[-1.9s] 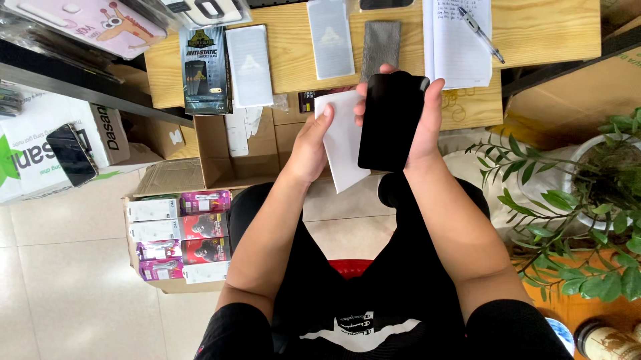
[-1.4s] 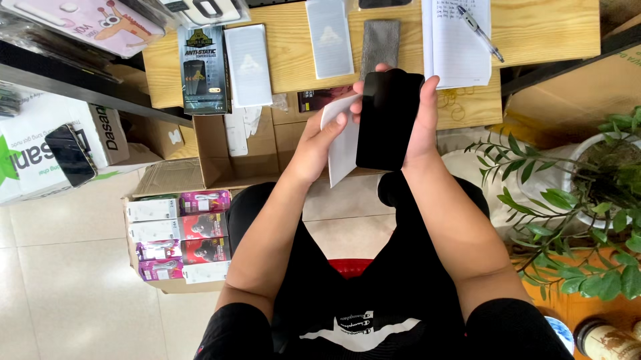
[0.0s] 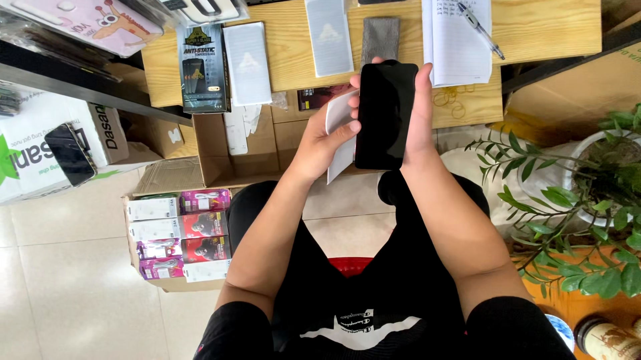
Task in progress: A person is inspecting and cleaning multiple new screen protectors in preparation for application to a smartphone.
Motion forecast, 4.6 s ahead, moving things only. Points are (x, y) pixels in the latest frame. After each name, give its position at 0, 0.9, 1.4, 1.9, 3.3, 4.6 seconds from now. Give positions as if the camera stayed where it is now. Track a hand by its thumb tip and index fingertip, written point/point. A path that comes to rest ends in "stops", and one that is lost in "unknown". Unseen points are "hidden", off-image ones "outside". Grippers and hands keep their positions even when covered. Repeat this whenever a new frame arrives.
black glass screen protector with gold logo: (386, 116) (354, 109) (337, 116) (328, 123) (319, 126) (334, 144)
white paper sleeve: (340, 136) (343, 103) (331, 129) (324, 131) (315, 132) (324, 138)
gray cleaning cloth: (381, 44) (381, 44) (381, 44) (378, 54) (364, 105) (341, 90)
left hand: (360, 124)/(362, 103) (347, 110)/(345, 79) (311, 93)/(354, 80) (300, 100)/(336, 73) (290, 99)/(328, 80) (320, 103)/(340, 90)
right hand: (429, 67)/(374, 63) (350, 103)/(357, 65) (403, 60)/(401, 43) (383, 69)/(394, 50) (360, 93)/(350, 93) (324, 117)/(323, 93)

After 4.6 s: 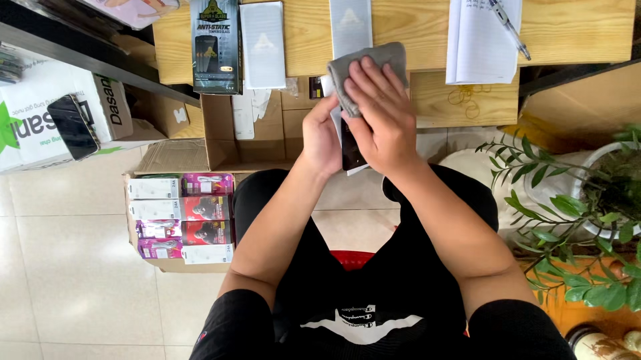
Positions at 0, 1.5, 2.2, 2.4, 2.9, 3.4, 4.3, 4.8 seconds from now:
black glass screen protector with gold logo: (351, 135) (357, 141) (347, 117) (335, 104) (297, 90) (346, 116) (323, 97) (365, 131)
white paper sleeve: (340, 128) (342, 133) (326, 127) (306, 107) (295, 99) (315, 102) (304, 109) (351, 135)
gray cleaning cloth: (369, 78) (384, 94) (364, 109) (347, 126) (313, 181) (414, 105) (356, 130) (385, 98)
left hand: (339, 91)/(362, 78) (345, 104)/(368, 89) (324, 86)/(353, 71) (303, 87)/(327, 58) (259, 68)/(273, 28) (320, 89)/(358, 61) (293, 75)/(314, 45) (361, 105)/(378, 92)
right hand: (343, 106)/(345, 81) (366, 117)/(353, 101) (343, 139)/(332, 122) (335, 155)/(318, 139) (328, 186)/(318, 178) (427, 85)/(427, 65) (355, 118)/(370, 118) (388, 81)/(400, 84)

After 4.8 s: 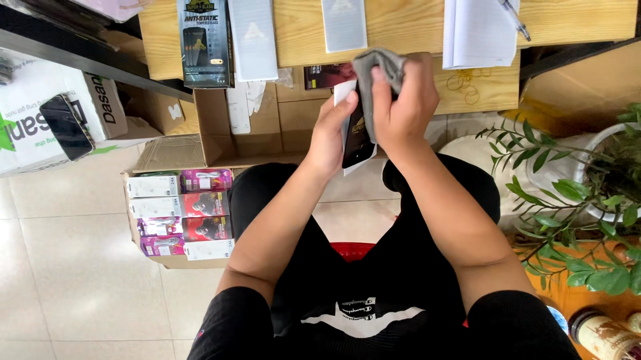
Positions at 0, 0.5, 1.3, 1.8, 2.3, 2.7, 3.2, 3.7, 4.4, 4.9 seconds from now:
black glass screen protector with gold logo: (360, 120) (350, 118) (338, 103) (335, 108) (288, 80) (299, 90) (332, 107) (367, 133) (444, 83) (449, 66)
white paper sleeve: (346, 125) (327, 115) (317, 107) (313, 108) (262, 96) (296, 104) (324, 115) (351, 136) (358, 122) (358, 117)
gray cleaning cloth: (378, 85) (355, 103) (397, 54) (344, 84) (316, 143) (403, 90) (416, 27) (412, 22) stops
left hand: (354, 94)/(372, 80) (334, 89)/(348, 89) (321, 78)/(340, 47) (314, 83)/(330, 53) (245, 58)/(262, 27) (256, 63)/(317, 39) (297, 77)/(351, 60) (347, 94)/(391, 94) (365, 93)/(355, 117) (368, 102)/(362, 120)
right hand: (381, 67)/(393, 70) (350, 94)/(365, 83) (396, 53)/(402, 47) (327, 117)/(318, 89) (307, 186)/(295, 167) (435, 46)/(421, 49) (426, 40)/outside (411, 109)/(359, 64) (500, 54)/(419, 31) (501, 35)/(437, 10)

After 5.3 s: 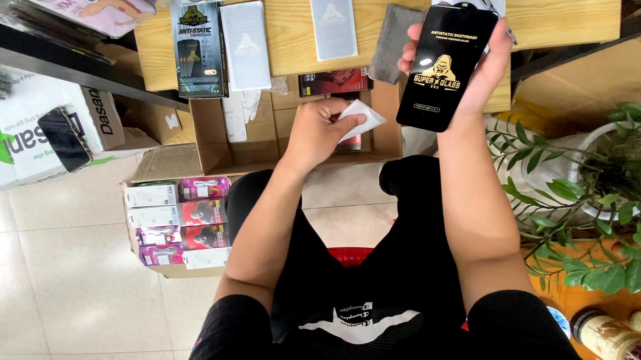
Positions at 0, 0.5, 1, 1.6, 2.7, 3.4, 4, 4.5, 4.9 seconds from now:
black glass screen protector with gold logo: (446, 68) (432, 81) (422, 80) (419, 77) (396, 92) (386, 101) (389, 93) (379, 98) (378, 100)
white paper sleeve: (359, 120) (362, 122) (367, 150) (378, 149) (379, 141) (374, 145) (380, 138) (372, 131) (370, 131)
left hand: (361, 117)/(349, 130) (360, 126)/(358, 127) (377, 132)/(375, 136) (385, 135)/(385, 134) (379, 127)/(378, 124) (374, 123)/(376, 117) (399, 140)/(373, 95) (401, 144)/(346, 87) (399, 141)/(336, 85)
right hand: (502, 26)/(431, 26) (484, 43)/(419, 28) (469, 36)/(410, 27) (472, 37)/(412, 21) (440, 68)/(399, 39) (426, 80)/(384, 50) (427, 75)/(393, 43) (419, 82)/(387, 51) (418, 81)/(382, 50)

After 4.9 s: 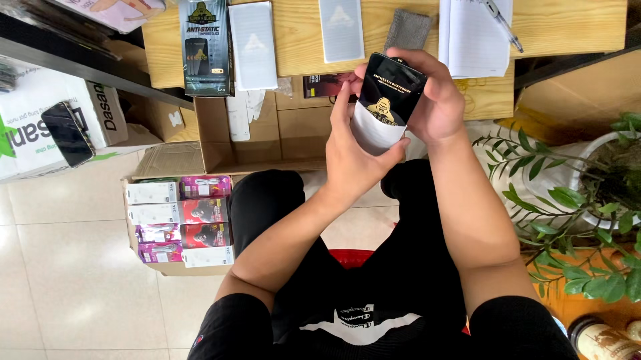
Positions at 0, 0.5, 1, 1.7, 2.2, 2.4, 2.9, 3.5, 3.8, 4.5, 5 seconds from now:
black glass screen protector with gold logo: (386, 102) (384, 102) (358, 94) (357, 97) hidden hidden hidden hidden hidden hidden hidden
white paper sleeve: (376, 133) (375, 131) (356, 120) (352, 112) (339, 84) (351, 76) (357, 78) (353, 74) stops
left hand: (404, 144)/(343, 86) (402, 141)/(344, 85) (384, 121)/(323, 72) (370, 112)/(333, 64) (319, 77)/(301, 67) (322, 85)/(300, 55) (348, 84)/(318, 84) (325, 73)/(325, 66) (324, 72)/(322, 65) (350, 82)/(316, 78) (337, 75)/(318, 69)
right hand: (426, 84)/(391, 53) (423, 87)/(388, 55) (386, 108)/(366, 80) (356, 109)/(355, 96) (356, 113)/(354, 103) (377, 77)/(383, 68) (356, 80)/(399, 77) (379, 75)/(385, 63) (377, 73)/(391, 44) (363, 78)/(383, 68) (363, 74)/(378, 74)

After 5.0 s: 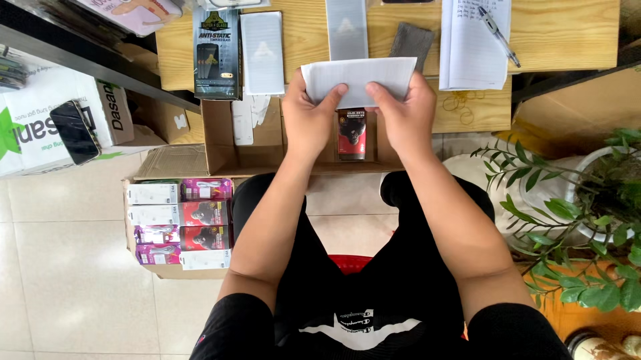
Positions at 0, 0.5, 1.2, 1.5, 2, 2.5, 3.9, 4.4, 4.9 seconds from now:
white paper sleeve: (359, 82) (355, 80) (348, 41) (346, 31) stops
left hand: (343, 84)/(325, 78) (324, 79)/(328, 73) (320, 84)/(313, 67) (316, 91)/(313, 77) (318, 106)/(311, 97) (348, 103)/(343, 96) (247, 150)/(250, 157) (266, 98)/(265, 107) (268, 84)/(269, 98)
right hand: (368, 84)/(382, 85) (383, 79)/(382, 84) (354, 75)/(349, 52) (346, 74)/(345, 51) (347, 84)/(344, 64) (371, 97)/(385, 69) (501, 200)/(507, 202) (444, 79)/(455, 72) (445, 75)/(450, 76)

